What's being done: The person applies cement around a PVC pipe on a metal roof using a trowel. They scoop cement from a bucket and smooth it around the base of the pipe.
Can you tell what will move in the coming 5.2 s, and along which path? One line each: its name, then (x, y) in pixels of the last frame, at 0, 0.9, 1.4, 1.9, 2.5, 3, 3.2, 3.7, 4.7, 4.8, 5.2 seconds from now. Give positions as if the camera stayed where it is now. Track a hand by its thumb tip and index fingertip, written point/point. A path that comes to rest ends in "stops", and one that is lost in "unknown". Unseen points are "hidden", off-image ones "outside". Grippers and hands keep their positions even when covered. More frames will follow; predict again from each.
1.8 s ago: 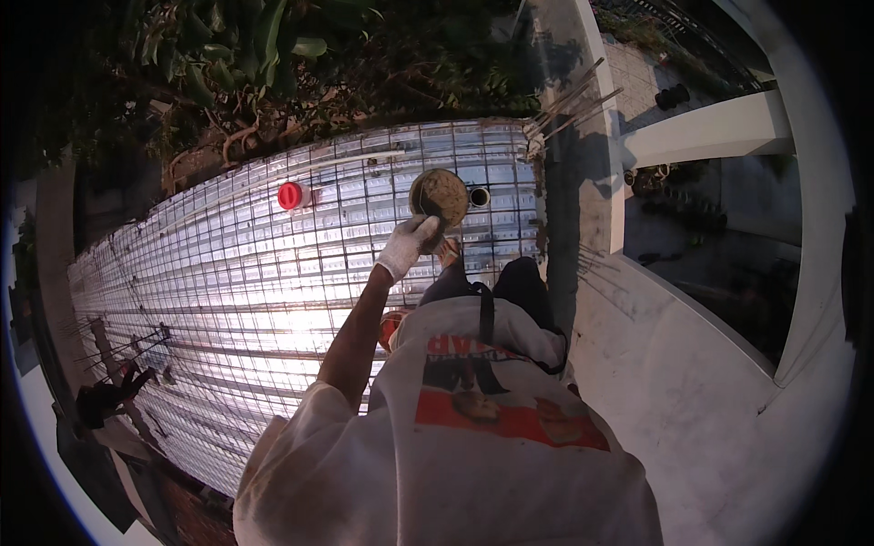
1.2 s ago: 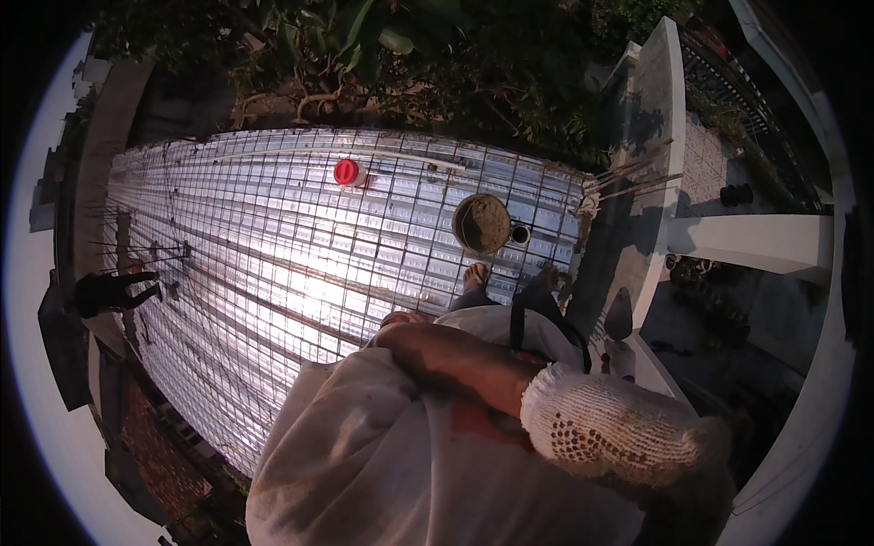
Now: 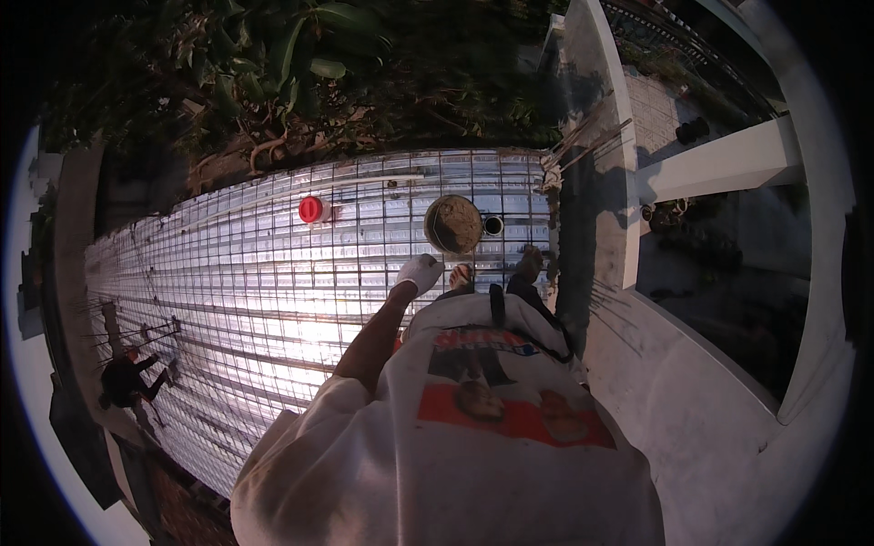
metal trowel with wooden handle: hidden hidden hidden (572, 274) (524, 234) (513, 227) stops
left hand: (442, 263)/(433, 266) (411, 278)/(414, 289) (407, 295)/(410, 304) (428, 289)/(427, 288) (483, 201)/(481, 197) (480, 191)/(479, 186) (489, 184)/(487, 178) (476, 192)/(473, 187) (481, 190)/(479, 185) (483, 189)/(481, 183) (474, 180)/(471, 174)
right hand: (559, 350)/(558, 357) (565, 339)/(564, 347) (555, 366)/(555, 373) (570, 299)/(571, 305) (527, 251)/(532, 252) (523, 237)/(528, 235) (543, 196)/(552, 189) (539, 182)/(566, 176) (544, 184)/(564, 179) (545, 188)/(559, 179) (516, 175)/(516, 166)

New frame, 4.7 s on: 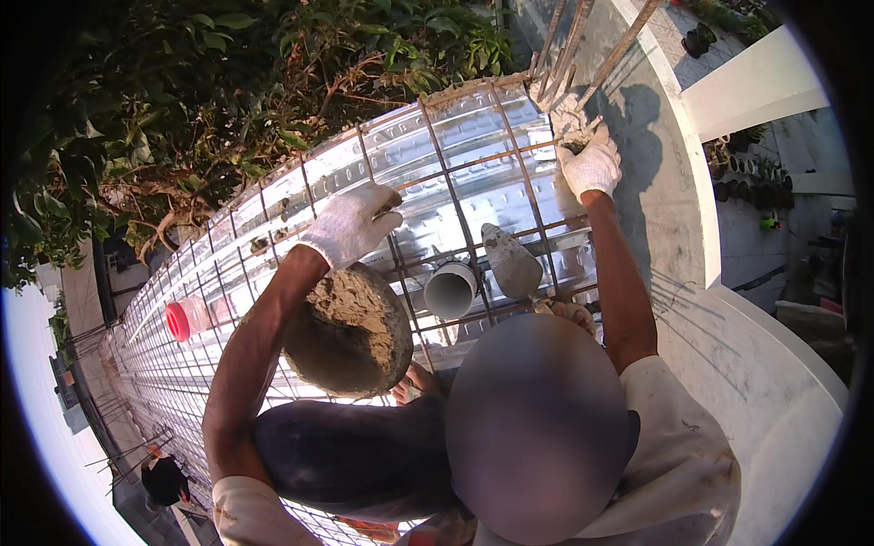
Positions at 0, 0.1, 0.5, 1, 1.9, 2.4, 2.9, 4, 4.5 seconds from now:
metal trowel with wooden handle: (515, 268) (515, 268) (515, 268) (515, 268) (521, 268) (500, 231) (425, 230) (445, 259) (426, 315)
round bucket of cement: (347, 329) (347, 329) (347, 329) (347, 329) (347, 329) (355, 314) (374, 313) stops
left hand: (396, 217)/(393, 201) (400, 212)/(397, 196) (375, 194)/(370, 181) (290, 207)/(285, 204) (249, 344)/(258, 309) (267, 322)/(289, 314) (297, 292)/(312, 302) (287, 296)/(306, 306) (284, 297)/(305, 311)
right hand: (563, 148)/(602, 124) (568, 157)/(594, 127) (487, 144)/(482, 123) (462, 169)/(476, 144) (536, 313)/(551, 298) (529, 286)/(536, 281) (464, 261)/(469, 249) (489, 277)/(493, 263) (457, 336)/(460, 319)

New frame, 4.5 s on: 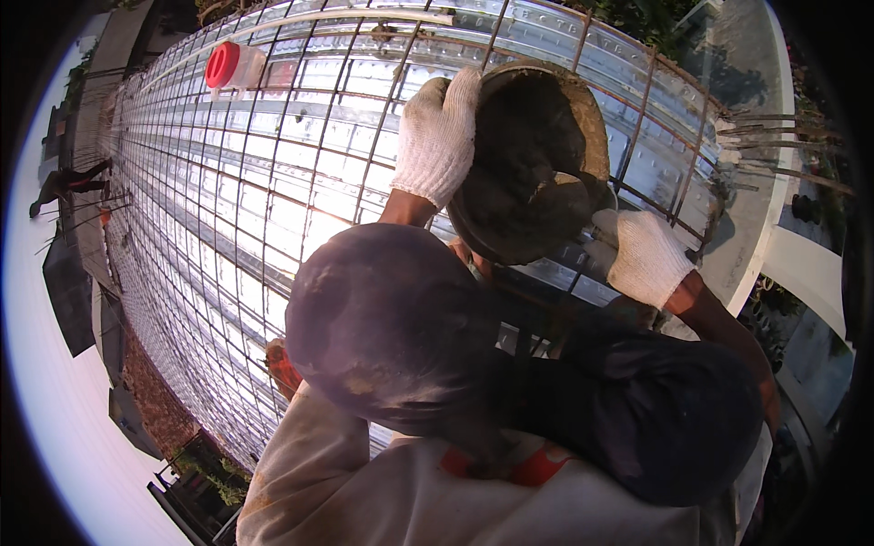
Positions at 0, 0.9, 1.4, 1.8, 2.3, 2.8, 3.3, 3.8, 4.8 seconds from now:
metal trowel with wooden handle: (560, 207) (670, 210) (727, 189) (727, 191) (723, 230) (745, 227) (736, 193) (729, 195) (639, 193)
left hand: (473, 74)/(459, 109) (429, 64)/(446, 87) (426, 64)/(446, 87) (438, 61)/(455, 85) (438, 71)/(452, 91) (436, 70)/(454, 95) (447, 63)/(461, 90) (450, 62)/(457, 95) (471, 60)/(477, 88)
right hand: (597, 249)/(604, 236) (687, 279)/(685, 281) (714, 221)/(720, 225) (719, 233)/(721, 235) (728, 270)/(729, 280) (753, 251)/(755, 261) (747, 219)/(751, 232) (732, 216)/(725, 234) (666, 263)/(674, 261)

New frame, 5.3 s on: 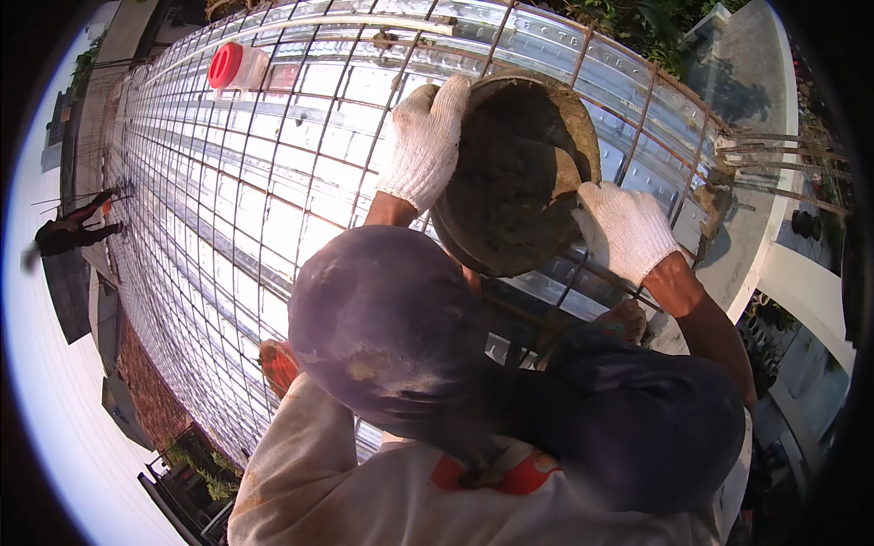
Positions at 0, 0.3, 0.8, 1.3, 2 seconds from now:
metal trowel with wooden handle: (557, 177) (575, 185) (556, 220) (525, 225) (713, 163)
left hand: (464, 81)/(453, 111) (462, 78)/(452, 113) (466, 80)/(452, 114) (461, 72)/(452, 105) (421, 74)/(437, 99)
right hand: (589, 216)/(595, 202) (638, 233)/(638, 215) (620, 242)/(620, 234) (566, 270)/(570, 259) (720, 212)/(709, 224)

